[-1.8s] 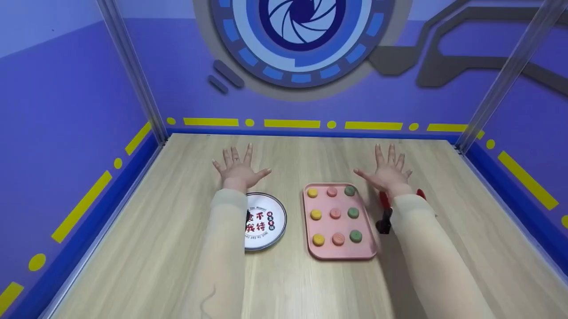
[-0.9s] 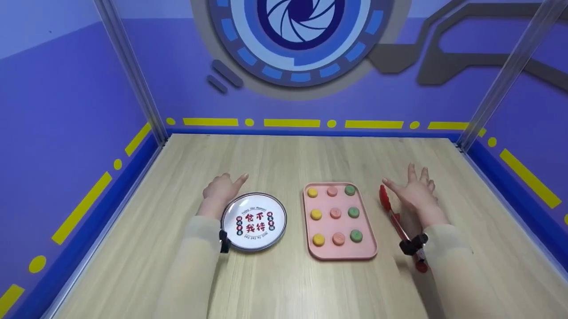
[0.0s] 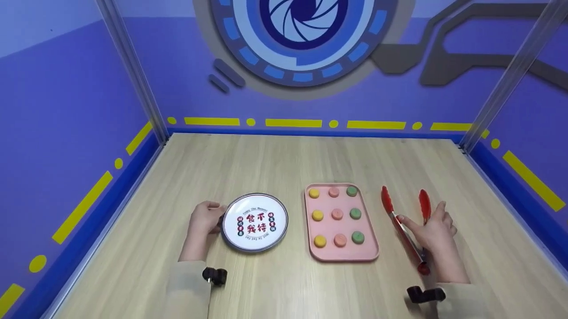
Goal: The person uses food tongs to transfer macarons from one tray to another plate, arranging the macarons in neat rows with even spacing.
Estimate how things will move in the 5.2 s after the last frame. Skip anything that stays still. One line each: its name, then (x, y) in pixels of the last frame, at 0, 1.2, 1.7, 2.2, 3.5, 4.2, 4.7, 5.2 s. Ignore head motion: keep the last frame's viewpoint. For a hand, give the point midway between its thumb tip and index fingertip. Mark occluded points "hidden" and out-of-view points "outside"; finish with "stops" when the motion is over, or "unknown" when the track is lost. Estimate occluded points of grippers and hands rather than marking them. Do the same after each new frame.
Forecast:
red-tipped metal food tongs: (412, 224) (413, 225) (414, 225) (414, 225) (411, 218) (395, 213) (370, 207) (356, 203)
left hand: (225, 209) (230, 223) stops
right hand: (425, 213) (414, 234) (416, 234) (418, 234) (415, 225) (392, 218) (370, 211) (358, 211)

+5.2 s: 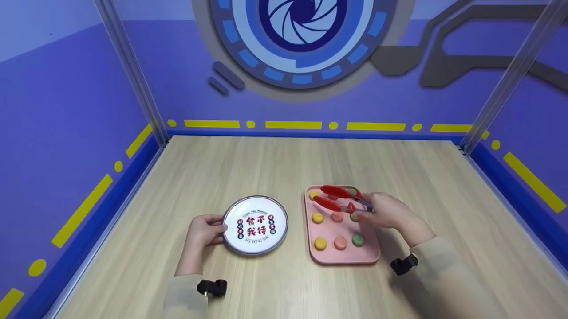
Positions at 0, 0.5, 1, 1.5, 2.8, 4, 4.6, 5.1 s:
red-tipped metal food tongs: (356, 206) (352, 205) (351, 205) (351, 204) (345, 201) (319, 205) (306, 208) (295, 211)
yellow macaron: (313, 194) (313, 194) (313, 194) (314, 194) (306, 191) (281, 197) (269, 200) (257, 205)
right hand: (358, 213) (356, 213) (353, 212) (354, 211) (347, 208) (323, 215) (312, 218) (302, 221)

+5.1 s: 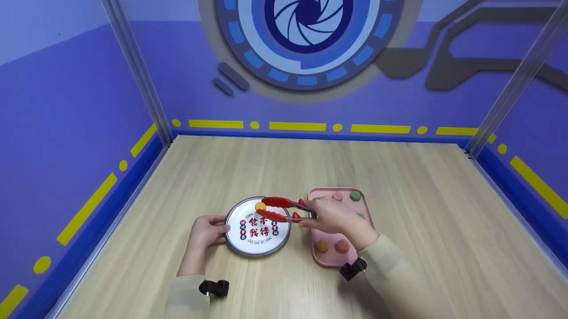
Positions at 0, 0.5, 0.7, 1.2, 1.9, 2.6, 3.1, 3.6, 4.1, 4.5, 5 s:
red-tipped metal food tongs: (298, 213) (288, 215) (283, 216) (278, 216) (277, 217) (277, 217) (279, 216) (288, 217) (299, 214) (308, 212) (319, 209)
yellow macaron: (260, 206) (251, 210) (246, 212) stops
right hand: (304, 223) (294, 221) (288, 221) (283, 222) (282, 222) (282, 223) (283, 223) (292, 222) (305, 226) (314, 225) (323, 221)

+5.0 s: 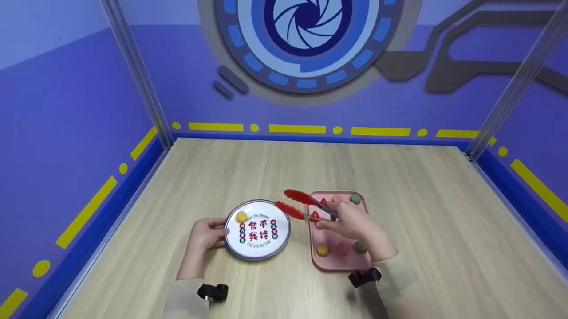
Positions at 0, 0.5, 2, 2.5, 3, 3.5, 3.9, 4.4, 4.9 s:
red-tipped metal food tongs: (319, 212) (330, 209) (369, 209) (369, 208) (368, 208) (367, 209) (366, 208) (363, 207) (354, 208)
pink macaron: (337, 198) (337, 198) (337, 198) (337, 198) (337, 198) (335, 197) (333, 197) (328, 195) (317, 196)
right hand: (323, 225) (335, 221) (370, 217) (370, 218) (369, 219) (369, 218) (368, 218) (365, 216) (356, 216)

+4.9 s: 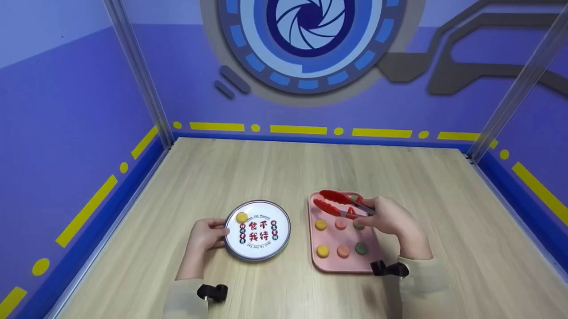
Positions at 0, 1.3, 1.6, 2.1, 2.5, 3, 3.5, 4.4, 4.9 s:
red-tipped metal food tongs: (355, 209) (328, 214) (321, 214) (308, 216) (299, 216) (292, 217) stops
pink macaron: (318, 197) (289, 204) (283, 205) (270, 209) (261, 211) (256, 213) stops
right hand: (357, 218) (330, 225) (324, 226) (314, 226) (304, 226) (297, 223) stops

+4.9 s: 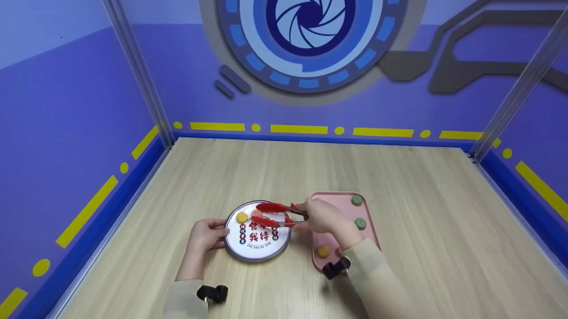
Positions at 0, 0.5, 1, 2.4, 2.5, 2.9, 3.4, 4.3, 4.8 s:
red-tipped metal food tongs: (291, 217) (292, 216) (296, 216) (339, 215) (343, 215) (357, 214) (376, 213) (387, 212) (387, 213)
right hand: (297, 222) (297, 224) (301, 224) (343, 225) (346, 223) (360, 221) (378, 220) (390, 223) (390, 226)

